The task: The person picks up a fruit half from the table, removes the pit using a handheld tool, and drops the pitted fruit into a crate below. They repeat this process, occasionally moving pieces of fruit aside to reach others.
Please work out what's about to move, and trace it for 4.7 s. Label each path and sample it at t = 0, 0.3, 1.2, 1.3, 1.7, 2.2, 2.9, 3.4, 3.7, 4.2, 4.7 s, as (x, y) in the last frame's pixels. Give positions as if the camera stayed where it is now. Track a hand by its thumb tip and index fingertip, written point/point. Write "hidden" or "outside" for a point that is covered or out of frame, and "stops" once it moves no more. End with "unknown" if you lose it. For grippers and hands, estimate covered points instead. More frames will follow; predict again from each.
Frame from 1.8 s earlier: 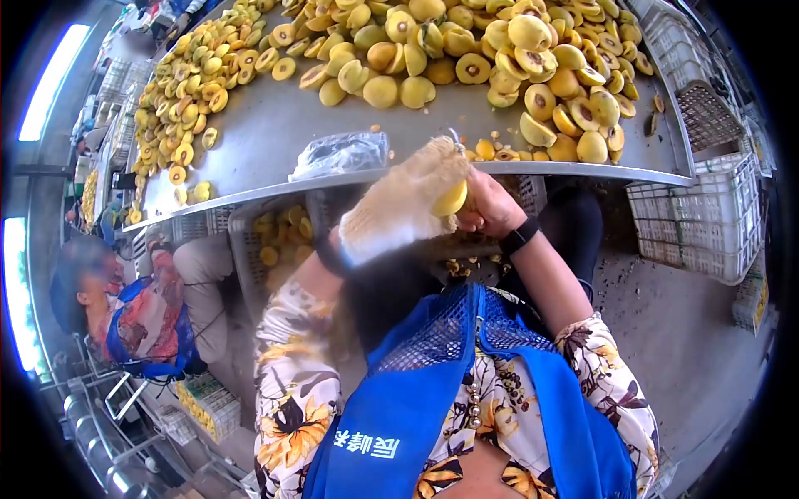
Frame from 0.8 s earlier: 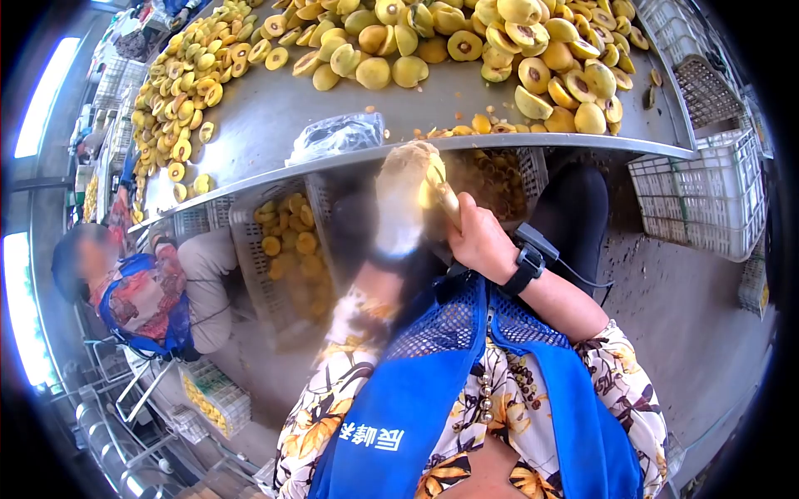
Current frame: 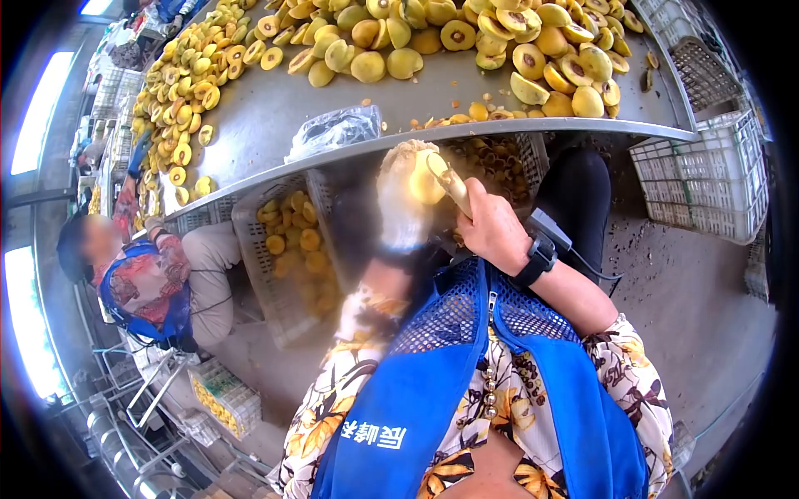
wooden-handled pitting tool: (452, 185) (453, 193) (451, 204) (450, 208) (455, 211) (482, 146) (447, 198) (456, 199) (451, 210) (448, 212) (447, 220)
yellow peach half: (427, 182) (432, 182) (439, 180) (435, 178) (420, 173) (444, 163) (425, 182) (438, 169) (442, 184) (443, 186) (442, 192)
left hand: (415, 155)/(431, 153) (413, 155)/(430, 152) (439, 158)/(443, 158) (437, 165)/(441, 161) (426, 151)/(440, 156) (415, 148)/(442, 138) (386, 144)/(425, 157) (407, 137)/(439, 145) (423, 157)/(440, 159) (429, 167)/(442, 169) (436, 176)/(441, 172)
right hand: (463, 217)/(470, 201) (463, 221)/(469, 204) (450, 221)/(447, 213) (448, 231)/(439, 224) (462, 216)/(455, 200) (459, 155)/(460, 155) (455, 224)/(463, 207) (447, 218)/(446, 211) (444, 240)/(441, 230) (442, 246)/(438, 234) (440, 250)/(436, 239)

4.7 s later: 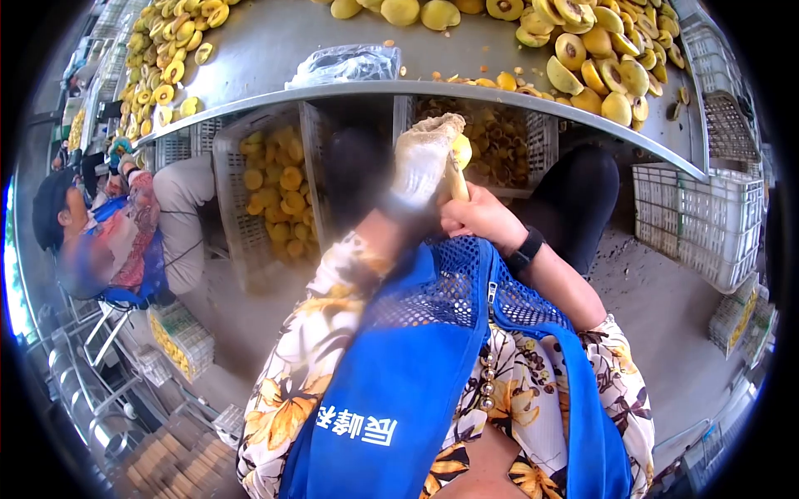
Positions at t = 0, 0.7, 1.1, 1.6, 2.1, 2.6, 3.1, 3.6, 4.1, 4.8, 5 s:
wooden-handled pitting tool: (457, 182) (454, 173) (473, 155) (468, 154) (498, 145) (468, 111) (472, 124) (489, 105) (495, 108) (464, 135) (457, 150)
yellow peach half: (458, 151) (461, 148) (408, 138) hidden hidden hidden hidden hidden hidden hidden hidden
yellow peach half: (439, 15) (439, 15) (439, 15) (439, 15) (437, 40) (433, 76) (457, 90) (460, 105) (460, 129) (450, 114) (449, 124)
left hand: (456, 133)/(461, 130) (442, 115)/(459, 123) (381, 107)/(407, 114) (296, 102)/(288, 107) (455, 18)/(440, 5) (421, 57)/(439, 58) (431, 61)/(459, 69) (456, 72)/(470, 74) (432, 69)/(474, 90) (424, 86)/(438, 87) (439, 89)/(449, 96)
right hand: (443, 212)/(441, 200) (445, 208)/(442, 200) (454, 179)/(455, 172) (454, 176)/(460, 166) (481, 163)/(484, 154) (461, 130)/(475, 123) (464, 145)/(479, 137) (472, 126)/(488, 105) (468, 128)/(481, 106) (461, 156)/(478, 153) (458, 173)/(469, 164)

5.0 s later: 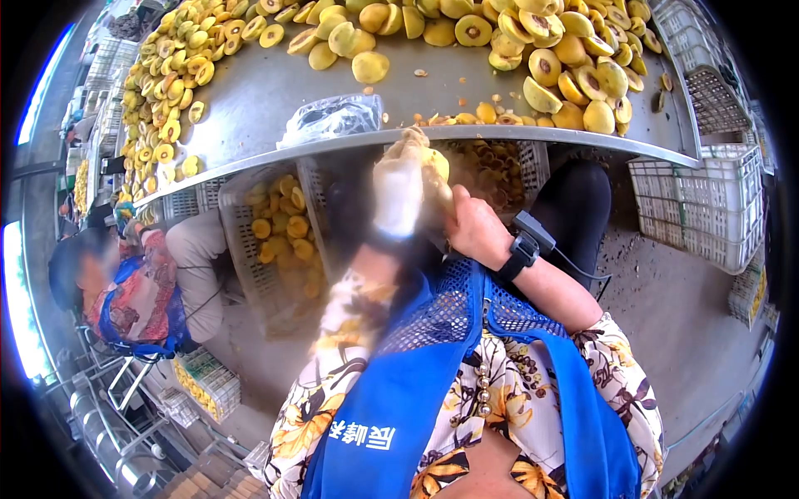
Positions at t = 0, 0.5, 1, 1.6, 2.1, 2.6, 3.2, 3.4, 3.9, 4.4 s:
wooden-handled pitting tool: (443, 195) (448, 200) (447, 202) (450, 187) (461, 192) (474, 146) (447, 176) (445, 191) (446, 198) (448, 197)
yellow peach half: (433, 168) (443, 168) (448, 170) (318, 186) hidden hidden hidden hidden hidden hidden
yellow peach half: (370, 67) (370, 67) (370, 67) (370, 67) (382, 87) (397, 110) (416, 164) (422, 162) (432, 172) (431, 170)
left hand: (417, 139)/(429, 143) (424, 137)/(433, 144) (445, 144)/(449, 144) (293, 162)/(306, 161) (386, 69)/(383, 51) (393, 131)/(387, 81) (417, 161)/(413, 148) (404, 152)/(408, 144) (408, 153)/(422, 146) (405, 159)/(417, 150)
right hand: (447, 217)/(456, 206) (438, 219)/(437, 212) (443, 234)/(437, 226) (447, 218)/(439, 214) (459, 215)/(462, 209) (461, 160)/(451, 151) (443, 196)/(450, 167) (442, 211)/(452, 192) (451, 227)/(461, 213) (454, 224)/(464, 209)

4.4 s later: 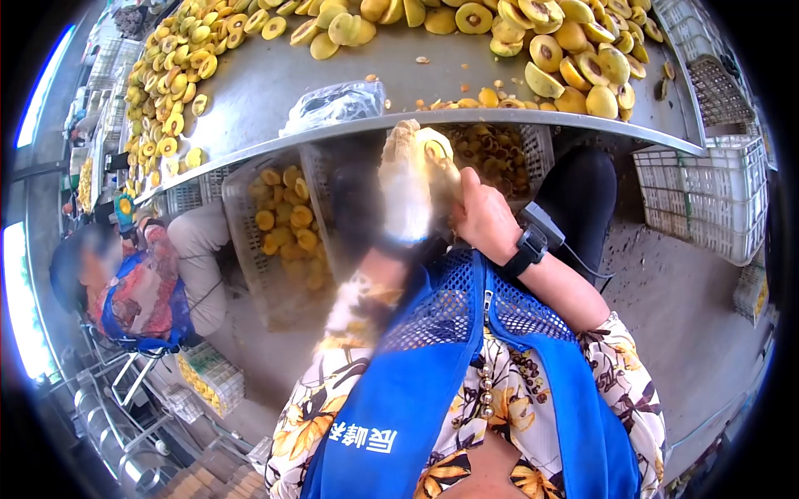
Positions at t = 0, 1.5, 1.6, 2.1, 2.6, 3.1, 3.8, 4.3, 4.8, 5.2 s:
wooden-handled pitting tool: (451, 178) (449, 197) (450, 196) (446, 197) (463, 192) (460, 186) (504, 155) (585, 163) (518, 125) (487, 156)
yellow peach half: (433, 151) (448, 165) (446, 166) (441, 158) (427, 150) (446, 161) hidden hidden hidden hidden
greenish-yellow peach half: (543, 81) (543, 81) (543, 81) (543, 81) (543, 81) (543, 81) (543, 81) (551, 89) (482, 127) (469, 131)
left hand: (406, 139)/(419, 130) (433, 134)/(447, 141) (424, 132)/(446, 139) (420, 127)/(436, 133) (387, 131)/(424, 132) (425, 133)/(450, 134) (289, 150)/(286, 152) (551, 73)/(537, 64) (451, 94)/(474, 96) (430, 104)/(459, 108)
right hand: (457, 206)/(467, 191) (447, 234)/(441, 225) (447, 232)/(440, 223) (441, 221)/(441, 210) (457, 226)/(451, 216) (456, 225)/(451, 213) (486, 174)/(491, 168) (562, 170)/(566, 164) (498, 141)/(496, 130) (483, 179)/(495, 166)

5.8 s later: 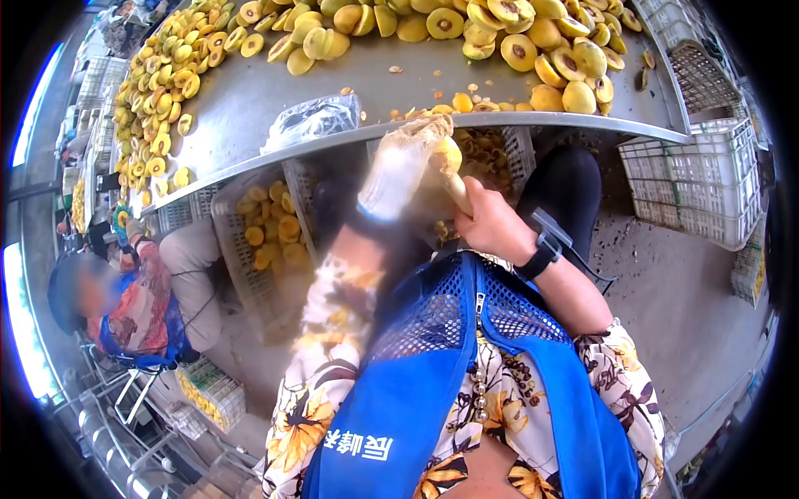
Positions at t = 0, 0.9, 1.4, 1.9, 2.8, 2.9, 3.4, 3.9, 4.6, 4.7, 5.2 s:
wooden-handled pitting tool: (456, 188) (439, 195) (429, 192) (425, 195) (422, 200) (422, 202) (414, 203) (404, 201) (464, 161) (470, 162) (504, 163)
greenish-yellow peach half: (446, 156) (435, 160) (429, 159) (420, 165) (420, 169) (420, 170) (426, 168) (427, 161) (324, 195) (282, 221) hidden
left hand: (440, 135)/(445, 119) (419, 134)/(430, 132) (418, 134)/(428, 133) (396, 132)/(412, 139) (394, 128)/(413, 140) (396, 131)/(416, 142) (406, 160)/(417, 147) (393, 150)/(412, 151) (281, 180)/(308, 170) (250, 203)/(271, 198) (487, 68)/(484, 58)
right hand: (456, 211)/(462, 197) (432, 216)/(427, 205) (430, 216)/(429, 205) (415, 223)/(418, 217) (416, 239)/(412, 230) (418, 238)/(417, 231) (407, 234)/(406, 225) (401, 230)/(401, 223) (447, 180)/(452, 174) (451, 182)/(457, 174) (486, 182)/(490, 177)

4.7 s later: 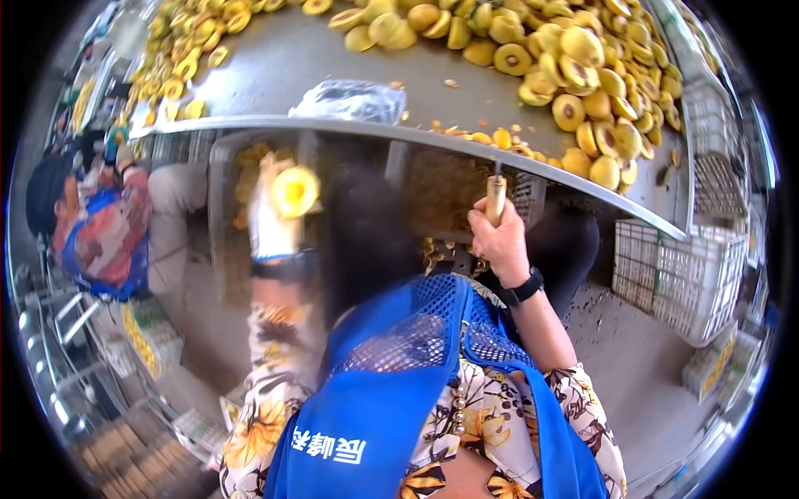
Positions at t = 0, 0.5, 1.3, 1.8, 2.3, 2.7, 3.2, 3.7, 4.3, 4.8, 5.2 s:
wooden-handled pitting tool: (496, 197) (528, 210) (533, 155) (469, 202) (455, 223) (463, 209) (483, 195) (507, 212) (505, 206) (477, 206) (463, 213)
yellow peach half: (536, 94) (539, 86) (482, 154) (456, 167) (455, 183) (399, 162) hidden hidden hidden hidden hidden
yellow peach half: hidden hidden (484, 117) (484, 117) (484, 117) (484, 117) (462, 112) (440, 108) (470, 112) (467, 175) (455, 184)
left hand: (268, 161)/(289, 164) (541, 118)/(540, 107) (474, 147)/(477, 118) (446, 140)/(460, 143) (459, 153)/(464, 161) (385, 132)/(406, 140) (474, 119)/(472, 114) (485, 114)/(481, 104) (471, 84)/(479, 104) (451, 137)/(477, 149) (452, 157)/(474, 163)
right hand: (472, 210)/(480, 205) (506, 222)/(511, 218) (508, 161)/(498, 158) (462, 223)/(478, 217) (445, 242)/(448, 230) (453, 240)/(447, 234) (469, 216)/(470, 214) (490, 227)/(492, 222) (488, 220)/(502, 205) (469, 225)/(483, 221) (467, 238)/(476, 229)

